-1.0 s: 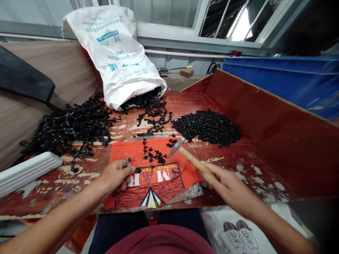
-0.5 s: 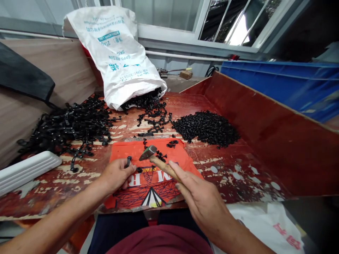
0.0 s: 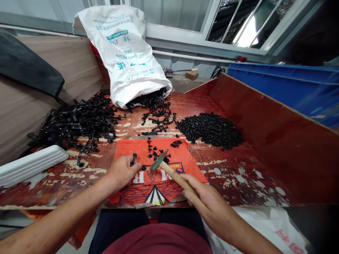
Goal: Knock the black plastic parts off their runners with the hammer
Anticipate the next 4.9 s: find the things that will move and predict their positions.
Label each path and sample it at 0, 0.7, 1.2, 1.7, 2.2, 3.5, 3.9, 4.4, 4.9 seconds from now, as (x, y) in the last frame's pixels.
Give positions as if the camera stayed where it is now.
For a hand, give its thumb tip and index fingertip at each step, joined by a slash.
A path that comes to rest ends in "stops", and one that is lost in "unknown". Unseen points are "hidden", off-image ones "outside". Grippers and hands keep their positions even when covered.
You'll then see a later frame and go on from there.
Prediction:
wooden-handled hammer: (175, 176) (166, 168) (176, 160) (161, 158) (156, 179) (154, 165) (145, 168) (178, 167) (182, 184)
black plastic runner: (135, 162) (134, 162) (132, 156) (146, 158) hidden (113, 187) (105, 175) (136, 167) (141, 167)
left hand: (142, 166)/(134, 170) (144, 164)/(136, 171) (133, 145)/(137, 148) (159, 164)/(156, 163) (130, 189)/(125, 172) (126, 191)/(122, 187) (119, 177)/(113, 176) (149, 170)/(138, 174) (152, 169)/(141, 177)
right hand: (185, 189)/(177, 182) (174, 183)/(165, 162) (176, 174)/(170, 170) (157, 178)/(155, 173) (173, 192)/(171, 195) (163, 166)/(159, 167) (150, 172)/(147, 171) (186, 179)/(183, 180) (193, 194)/(182, 193)

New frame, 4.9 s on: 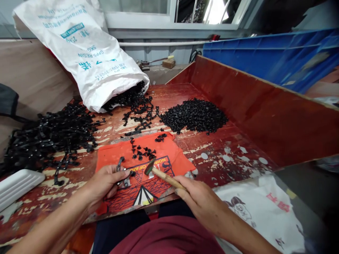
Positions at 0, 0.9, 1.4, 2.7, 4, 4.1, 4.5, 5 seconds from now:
wooden-handled hammer: (167, 179) (164, 177) (164, 176) (148, 178) (134, 156) (134, 158) (145, 157) (173, 179)
black plastic runner: (122, 171) (123, 171) (122, 171) (122, 173) (106, 170) (102, 171) (102, 175) (122, 169)
left hand: (134, 171)/(125, 181) (133, 171)/(125, 179) (129, 171)/(122, 179) (132, 173)/(126, 179) (114, 172)/(108, 175) (113, 173)/(107, 173) (116, 178)/(108, 175) (130, 173)/(126, 168)
right hand: (178, 187)/(169, 187) (174, 185)/(165, 183) (173, 184)/(166, 183) (163, 188)/(151, 169) (137, 158)/(140, 159) (138, 162)/(140, 163) (150, 165)/(143, 161) (180, 188)/(176, 193)

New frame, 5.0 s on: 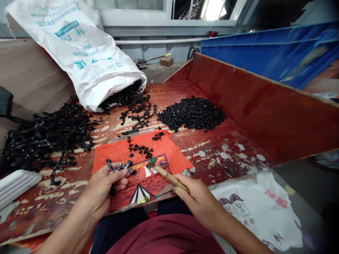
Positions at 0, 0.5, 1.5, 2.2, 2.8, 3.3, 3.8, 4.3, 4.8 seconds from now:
wooden-handled hammer: (169, 177) (174, 177) (145, 178) (147, 180) (186, 157) (191, 141) (183, 132) stops
black plastic runner: (119, 168) (121, 168) (119, 168) (119, 169) (94, 158) hidden hidden hidden hidden
left hand: (127, 171)/(123, 167) (131, 171)/(124, 169) (133, 167)/(123, 167) (133, 169)/(123, 167) (106, 157)/(104, 159) (67, 121)/(65, 118) (132, 128)/(135, 128) (129, 157)/(131, 161) (131, 165)/(132, 166)
right hand: (176, 186)/(173, 191) (177, 186)/(176, 192) (166, 184)/(155, 166) (164, 184)/(154, 165) (195, 164)/(187, 155) (196, 151)/(186, 143) (187, 149)/(178, 142) (149, 156)/(143, 159) (159, 155)/(150, 153)

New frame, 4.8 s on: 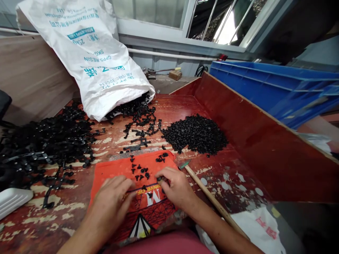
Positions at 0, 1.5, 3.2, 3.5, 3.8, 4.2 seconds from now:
small black plastic part: hidden hidden hidden (115, 173) (117, 186) hidden
left hand: (134, 192)/(135, 193) (131, 178)/(132, 183) (138, 175)/(140, 178) (116, 172)/(113, 179) (116, 183)/(111, 191) (129, 172)/(130, 175)
right hand: (163, 182)/(155, 180) (147, 176)/(146, 179) (150, 169)/(146, 172) (151, 172)/(149, 174) (145, 180)/(140, 183) (143, 183)/(140, 187)

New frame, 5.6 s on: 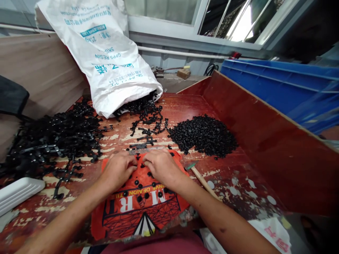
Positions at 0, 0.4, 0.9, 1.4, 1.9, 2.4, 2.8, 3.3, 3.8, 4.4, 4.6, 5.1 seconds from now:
left hand: (132, 166)/(133, 169) (140, 184)/(138, 188) (136, 163)/(137, 165) (130, 153)/(135, 153) (120, 150)/(123, 151) (122, 172)/(121, 177) (149, 158)/(153, 160) (161, 158)/(162, 162) (123, 163)/(119, 168) (154, 154)/(156, 158) (163, 154)/(168, 158) (160, 149)/(157, 154)
right hand: (144, 165)/(144, 167) (149, 165)/(142, 165) (147, 159)/(141, 158) (141, 160)/(139, 163) (135, 165)/(134, 168) (140, 176)/(139, 177) (179, 156)/(173, 156) (173, 162)/(170, 166) (163, 180)/(160, 182) (168, 161)/(165, 160) (168, 164)/(167, 165) (163, 171)/(162, 173)

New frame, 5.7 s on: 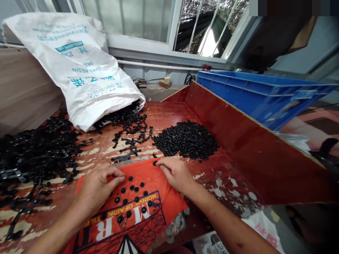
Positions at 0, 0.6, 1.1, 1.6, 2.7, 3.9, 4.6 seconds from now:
small black plastic part: (155, 163) (148, 172) hidden hidden hidden hidden hidden
small black plastic part: hidden hidden hidden hidden hidden (117, 201) (80, 214)
left hand: (124, 176)/(122, 181) (134, 170)/(139, 166) (133, 174)/(136, 180) (138, 172)/(140, 176) (145, 170)/(150, 174) (114, 208)/(115, 202) (78, 220)/(81, 211)
right hand: (162, 168)/(155, 169) (153, 172)/(144, 167) (160, 168)/(153, 171) (161, 175)/(156, 177) (167, 161)/(162, 161) (164, 183)/(163, 188) (171, 188)/(164, 191)

